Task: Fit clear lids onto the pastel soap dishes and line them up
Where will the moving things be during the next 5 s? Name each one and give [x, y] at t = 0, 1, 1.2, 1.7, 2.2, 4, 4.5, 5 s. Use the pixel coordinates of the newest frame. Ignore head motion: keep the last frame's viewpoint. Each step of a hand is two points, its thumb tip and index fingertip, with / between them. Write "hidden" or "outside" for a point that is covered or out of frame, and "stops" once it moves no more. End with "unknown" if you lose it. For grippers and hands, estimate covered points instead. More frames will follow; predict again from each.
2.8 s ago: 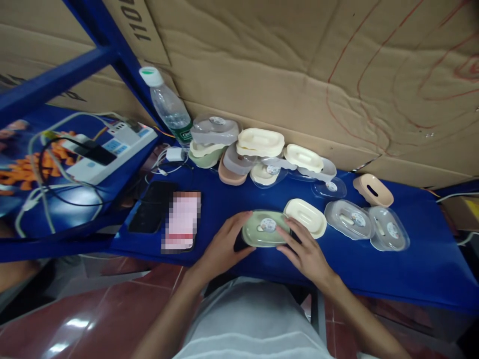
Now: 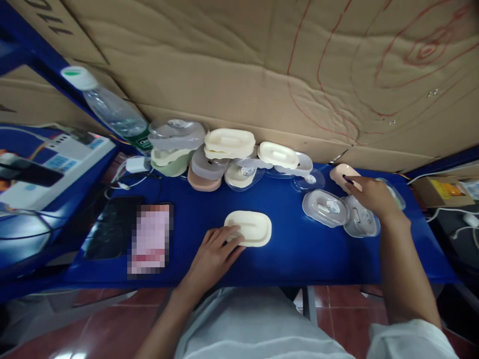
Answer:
cream oval soap tray: [248, 228] [228, 213] [215, 209] [206, 210] stops
cream oval soap tray: [278, 155] [283, 212] [268, 220] [256, 223] hidden hidden hidden hidden
gray slotted soap dish: [298, 165] [298, 165] [298, 165] [294, 163] [255, 225] [251, 234] [252, 231] [253, 229]
left hand: [241, 244]/[243, 240] [223, 232]/[223, 228] [215, 227]/[214, 222] [249, 244]/[260, 233] [241, 241]/[248, 226] [240, 253]/[246, 245] [238, 248]/[244, 239] [241, 247]/[248, 239]
right hand: [345, 182]/[344, 178] [299, 240]/[290, 228] [287, 247]/[275, 237] [299, 178]/[293, 171] [268, 247]/[255, 239] unknown

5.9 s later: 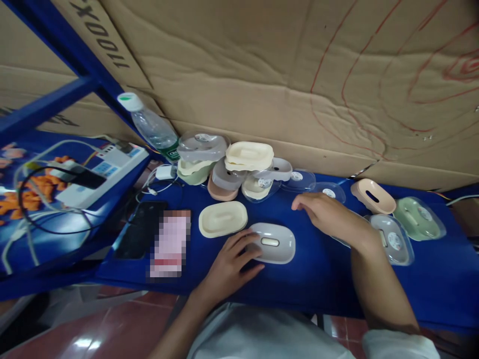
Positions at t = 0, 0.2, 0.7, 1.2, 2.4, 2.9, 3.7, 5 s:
gray slotted soap dish: [270, 242] [270, 243] [270, 245] [270, 245] [278, 234] [268, 240] [269, 242] [270, 247]
clear lid with sticker: [258, 185] [258, 185] [258, 183] [258, 181] [279, 229] [269, 237] [269, 240] [270, 246]
left hand: [260, 263]/[262, 255] [259, 261]/[262, 256] [260, 263]/[262, 258] [259, 262]/[263, 259] [261, 265]/[260, 232] [261, 262]/[265, 236] [258, 261]/[265, 239] [256, 268]/[265, 244]
right hand: [308, 207]/[293, 212] [292, 204]/[290, 210] [253, 182]/[242, 175] [268, 167]/[263, 163] [275, 251]/[268, 231] [271, 260]/[261, 240] [317, 255]/[299, 252] [332, 265]/[312, 254]

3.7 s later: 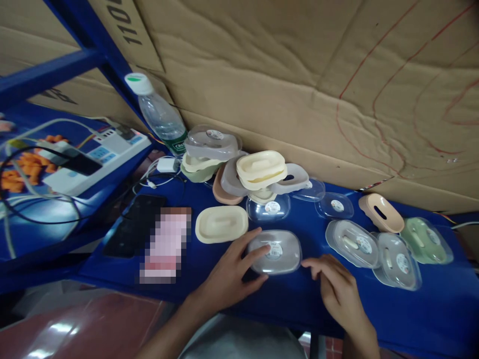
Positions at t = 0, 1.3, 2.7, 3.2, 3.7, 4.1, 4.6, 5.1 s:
cream oval soap tray: [222, 224] [222, 224] [222, 224] [251, 250] [269, 253] [254, 257] [259, 249] [257, 249]
gray slotted soap dish: [274, 252] [275, 259] [295, 283] [445, 309] [438, 296] stops
clear lid with sticker: [274, 250] [275, 257] [296, 281] [445, 306] [440, 294] stops
clear lid with sticker: [269, 207] [269, 207] [269, 207] [269, 207] [269, 207] [268, 211] [276, 230] [296, 221]
left hand: [260, 272]/[271, 249] [257, 279]/[270, 255] [258, 290]/[272, 265] [260, 275]/[269, 267] [264, 270]/[271, 252] [244, 280]/[251, 256] [252, 267]/[253, 233] [248, 270]/[252, 249]
right hand: [326, 272]/[307, 267] [337, 284]/[317, 268] [306, 307]/[305, 291] [418, 304]/[472, 315] [367, 287]/[386, 271] [275, 224]/[265, 207] [287, 254]/[278, 237] [299, 208]/[292, 192]

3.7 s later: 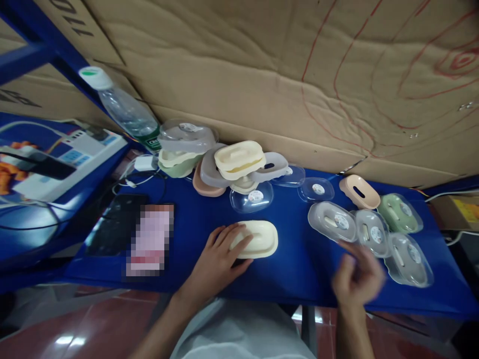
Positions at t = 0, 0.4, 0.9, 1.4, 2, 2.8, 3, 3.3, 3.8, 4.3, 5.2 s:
cream oval soap tray: [253, 239] [239, 244] [243, 236] [242, 236] [242, 238] [225, 240] hidden hidden hidden hidden hidden
gray slotted soap dish: [271, 167] [271, 167] [271, 167] [271, 167] [271, 184] [248, 233] [244, 234] [243, 235] [244, 237] [243, 238] [242, 231]
clear lid with sticker: [252, 197] [251, 200] [259, 218] [279, 207] [279, 207] [279, 207] [279, 207] [279, 207] [274, 206] [273, 210] [272, 204]
left hand: [247, 254]/[253, 237] [229, 265]/[233, 242] [237, 253]/[233, 221] [233, 256]/[235, 236] [230, 256]/[232, 227] [231, 256]/[228, 221] [230, 254]/[230, 224] [230, 254]/[234, 228] [229, 261]/[235, 231] [228, 260]/[234, 233] [226, 247]/[230, 233]
right hand: [341, 258]/[355, 242] [257, 212]/[245, 196] [268, 238]/[256, 222] [277, 194]/[270, 179] [277, 197]/[267, 186] [252, 253]/[233, 245] [246, 257]/[229, 247] [242, 258]/[228, 249] [280, 227]/[274, 207] [278, 228]/[277, 207] [281, 222]/[282, 204]

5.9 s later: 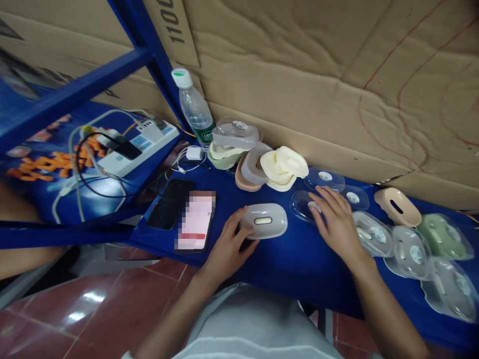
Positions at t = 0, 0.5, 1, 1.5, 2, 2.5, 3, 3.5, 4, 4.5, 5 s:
gray slotted soap dish: [263, 221] [265, 220] [264, 218] [267, 223] [269, 230] [318, 236] [440, 254] [448, 260] stops
clear lid with sticker: [308, 206] [308, 206] [307, 206] [267, 220] [270, 227] [321, 234] [441, 252] [451, 258] stops
clear lid with sticker: [354, 198] [354, 198] [354, 198] [354, 198] [354, 198] [354, 198] [354, 198] [358, 198] [340, 205] stops
peach slotted soap dish: [397, 207] [397, 207] [397, 207] [397, 207] [397, 207] [397, 207] [397, 207] [397, 207] [405, 203] [366, 182] [272, 221]
left hand: [253, 238]/[255, 232] [256, 236]/[256, 229] [254, 236]/[255, 228] [257, 240]/[249, 205] [260, 246]/[256, 210] [259, 240]/[257, 211] [259, 236]/[262, 221] [259, 234]/[262, 222] [259, 234]/[263, 224] [258, 236]/[263, 220] [262, 239]/[269, 227]
right hand: [313, 211]/[307, 194] [258, 190]/[249, 173] [308, 203]/[308, 184] [277, 243]/[269, 222] [274, 249]/[264, 229] [323, 257]/[336, 236] [420, 261]/[462, 256] [354, 217]/[360, 199] [358, 195]/[366, 188] [363, 193]/[363, 183] [295, 193]/[288, 183]

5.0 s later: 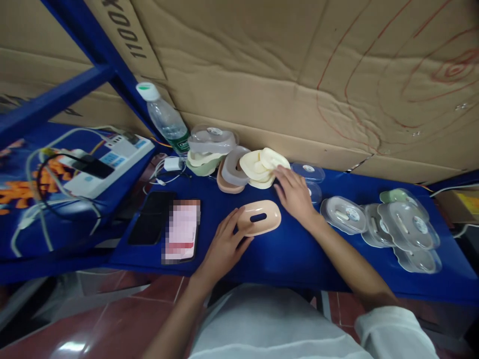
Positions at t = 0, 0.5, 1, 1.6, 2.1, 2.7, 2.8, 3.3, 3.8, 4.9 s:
clear lid with sticker: [313, 192] [313, 192] [313, 192] [313, 192] [296, 197] [274, 216] [274, 217] [266, 225] [265, 245] [348, 179]
peach slotted soap dish: [258, 217] [234, 208] [265, 214] [266, 223] [264, 228] [267, 226] [267, 226] [266, 225] [268, 229] [343, 182]
cream oval soap tray: [275, 161] [277, 164] [268, 234] hidden hidden hidden hidden hidden hidden hidden
left hand: [250, 236]/[255, 223] [225, 234]/[227, 220] [253, 236]/[258, 223] [258, 243]/[262, 231] [258, 246]/[253, 220] [264, 244]/[257, 209] [264, 243]/[259, 211] [264, 245]/[264, 214] [265, 248]/[265, 219] [259, 237]/[265, 226]
right hand: [275, 187]/[268, 179] [280, 181]/[279, 170] [286, 237]/[281, 232] [288, 228]/[277, 210] [290, 219]/[285, 200] [280, 239]/[260, 234] [281, 238]/[259, 234] [283, 237]/[259, 235] [281, 244]/[258, 241] [347, 182]/[339, 164]

